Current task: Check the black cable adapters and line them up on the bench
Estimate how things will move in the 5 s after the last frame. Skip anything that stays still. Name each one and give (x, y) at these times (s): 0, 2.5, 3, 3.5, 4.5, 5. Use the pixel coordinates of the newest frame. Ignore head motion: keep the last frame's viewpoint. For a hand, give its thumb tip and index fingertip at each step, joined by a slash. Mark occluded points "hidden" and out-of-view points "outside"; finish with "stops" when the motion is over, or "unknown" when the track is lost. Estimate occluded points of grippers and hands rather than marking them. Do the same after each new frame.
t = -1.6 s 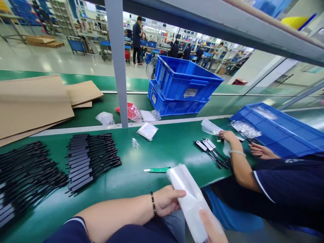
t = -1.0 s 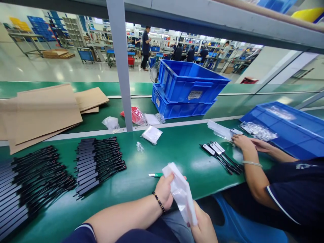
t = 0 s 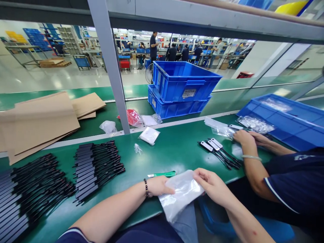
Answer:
stack of clear plastic bags: (181, 193) hidden hidden (214, 221) (177, 207) (180, 182)
left hand: (178, 194)/(177, 194) (159, 181)/(161, 177) (159, 182)/(161, 181) (185, 229)/(195, 223) (176, 200)/(181, 199) (164, 174)/(169, 176)

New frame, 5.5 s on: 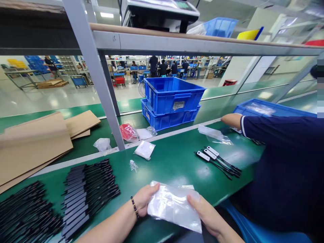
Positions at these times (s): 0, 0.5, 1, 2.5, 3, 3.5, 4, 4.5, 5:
stack of clear plastic bags: (175, 206) (174, 209) (175, 201) (165, 194) (167, 196) (179, 193) (174, 208) (181, 225) (176, 227)
left hand: (160, 185)/(167, 190) (158, 186)/(169, 194) (161, 202)/(167, 192) (154, 188)/(162, 182) (151, 181)/(156, 175) (158, 196)/(161, 188) (159, 199)/(162, 202) (168, 213)/(171, 208) (171, 220)/(170, 227)
right hand: (188, 195)/(179, 192) (186, 193)/(177, 191) (187, 190)/(179, 189) (177, 206)/(172, 192) (177, 208)/(172, 200) (186, 206)/(183, 201) (184, 213)/(184, 220) (194, 228)/(186, 230) (189, 227)/(185, 194)

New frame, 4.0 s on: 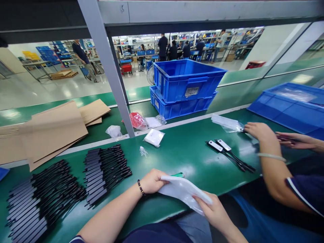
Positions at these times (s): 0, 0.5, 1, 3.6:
stack of clear plastic bags: (184, 192) (191, 207) (186, 208) (200, 216)
left hand: (170, 183)/(172, 185) (179, 195)/(181, 191) (182, 201)/(180, 206) (200, 206)/(202, 201)
right hand: (194, 197)/(194, 203) (204, 210)/(195, 211) (199, 209)/(195, 180) (201, 240)/outside

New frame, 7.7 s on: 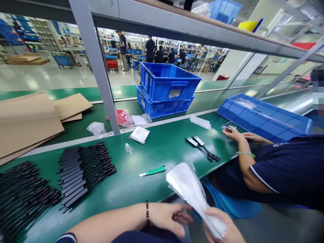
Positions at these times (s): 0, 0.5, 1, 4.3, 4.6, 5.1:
stack of clear plastic bags: (193, 194) (164, 172) (165, 176) (183, 118) stops
green utility knife: (153, 171) (153, 171) (153, 171) (153, 171) (127, 168) (108, 174)
black cable adapter with silver face: (76, 198) (76, 198) (76, 198) (76, 198) (76, 198) (79, 193)
left hand: (184, 236)/(196, 214) (165, 170)/(166, 165) (168, 178)/(168, 170) unknown
right hand: (209, 219)/(203, 212) (178, 185)/(173, 173) (166, 164)/(165, 159) (176, 133)/(174, 132) (154, 173)/(149, 170) (142, 175)/(142, 169)

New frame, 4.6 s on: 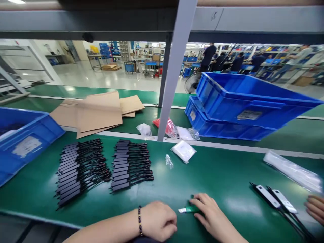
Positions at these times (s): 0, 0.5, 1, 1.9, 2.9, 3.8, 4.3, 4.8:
green utility knife: (190, 209) (179, 203) (155, 219) (172, 182) hidden hidden hidden hidden
black cable adapter with silver face: (121, 187) (122, 186) (139, 188) (163, 180) (161, 177) (159, 175) (157, 175) (179, 185)
clear protective film strip: hidden hidden hidden hidden hidden (166, 181) (167, 162) hidden
left hand: (174, 230)/(174, 229) (113, 195)/(113, 194) (132, 187)/(135, 186) (158, 167)/(170, 176) (157, 165)/(164, 171) (155, 164)/(162, 171) (152, 163)/(161, 169) (167, 182)/(170, 181)
right hand: (197, 212)/(190, 205) (182, 206)/(182, 198) (160, 207)/(153, 197) (178, 186)/(174, 180) (166, 171)/(167, 177) (169, 169)/(172, 179) (171, 163)/(174, 166) (185, 199)/(188, 209)

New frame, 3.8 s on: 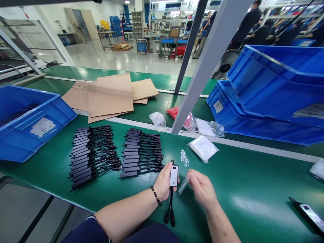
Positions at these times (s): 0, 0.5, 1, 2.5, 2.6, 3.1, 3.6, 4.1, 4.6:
black cable adapter with silver face: (174, 175) (172, 175) (198, 190) (313, 223) stops
black cable adapter with silver face: (130, 174) (130, 174) (130, 174) (159, 174) (161, 173) (167, 177) (168, 177) (165, 174) (163, 171)
clear protective film strip: (183, 185) (184, 160) hidden hidden hidden hidden hidden hidden hidden
clear protective film strip: hidden hidden hidden hidden hidden hidden hidden (179, 183) (180, 159)
left hand: (171, 163)/(178, 170) (167, 161)/(176, 169) (184, 187)/(188, 184) (156, 170)/(156, 156) (158, 167)/(164, 162) (160, 165)/(172, 181) (160, 166)/(171, 179) (158, 164)/(168, 178) (154, 163)/(167, 172)
right hand: (188, 171)/(189, 182) (189, 163)/(192, 165) (204, 207)/(207, 218) (160, 202)/(161, 210) (163, 201)/(166, 208) (174, 176)/(177, 183) (173, 171)/(176, 179) (179, 168)/(182, 179) (182, 168)/(186, 169)

